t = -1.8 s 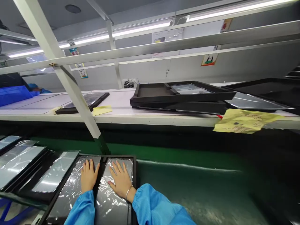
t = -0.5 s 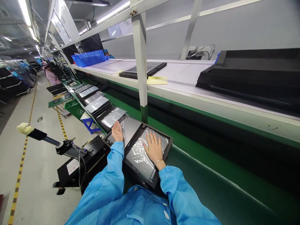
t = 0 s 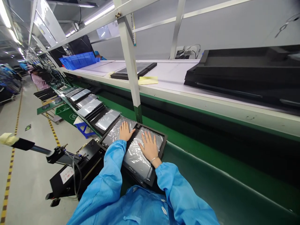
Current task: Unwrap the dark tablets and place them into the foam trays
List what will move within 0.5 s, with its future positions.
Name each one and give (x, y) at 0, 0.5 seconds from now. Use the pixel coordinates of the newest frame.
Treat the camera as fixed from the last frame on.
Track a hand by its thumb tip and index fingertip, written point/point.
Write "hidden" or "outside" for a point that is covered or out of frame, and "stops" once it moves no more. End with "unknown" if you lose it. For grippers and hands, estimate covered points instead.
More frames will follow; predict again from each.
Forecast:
left hand: (135, 127)/(128, 122) (110, 127)/(111, 122)

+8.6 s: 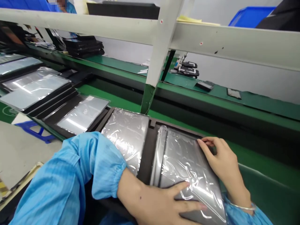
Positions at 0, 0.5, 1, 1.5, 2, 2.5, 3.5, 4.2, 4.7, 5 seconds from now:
plastic-wrapped gray tablet: (190, 176) (208, 204) outside (205, 190) (181, 163) (186, 170) (177, 180) stops
left hand: outside outside outside outside (180, 197)/(194, 166) (195, 202)/(200, 171) outside/(210, 213) (210, 223)/(211, 211) (215, 223)/(208, 209) (211, 220)/(196, 202)
right hand: (199, 141)/(202, 142) (233, 169)/(234, 167) unknown

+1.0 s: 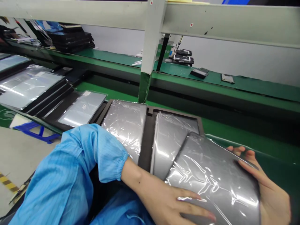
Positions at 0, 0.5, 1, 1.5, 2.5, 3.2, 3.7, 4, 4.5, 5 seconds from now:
plastic-wrapped gray tablet: (213, 184) (198, 159) (178, 143) (182, 149) (175, 156) stops
left hand: outside (179, 188)/(217, 204) (179, 170)/(189, 144) (192, 173)/(195, 148) (204, 195)/(203, 180) (204, 186)/(205, 178) (207, 185)/(203, 177) (205, 184)/(192, 174) (207, 175)/(199, 177) (206, 177)/(201, 180)

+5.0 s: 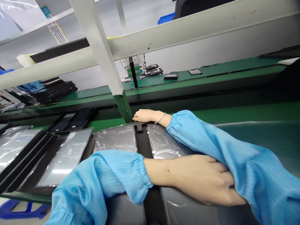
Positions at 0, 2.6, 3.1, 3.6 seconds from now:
left hand: (232, 190)/(232, 195) (232, 186)/(242, 197) (233, 185)/(230, 193) (239, 197)/(223, 191)

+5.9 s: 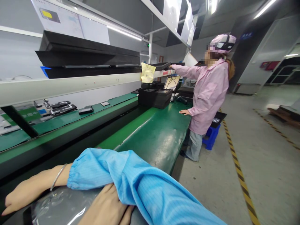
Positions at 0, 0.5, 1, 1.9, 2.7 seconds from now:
left hand: (130, 199)/(140, 194) (130, 201)/(137, 200) (128, 202)/(138, 201) (130, 203)/(135, 202) (130, 200)/(134, 202)

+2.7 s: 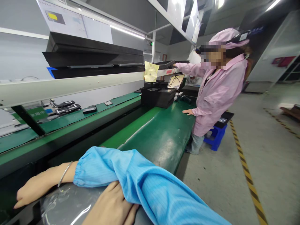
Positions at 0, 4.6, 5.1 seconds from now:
black foam tray with two dark tablets: hidden (54, 166) (79, 149)
right hand: (17, 212)/(26, 205) (90, 165)/(90, 162) (99, 152)/(101, 153)

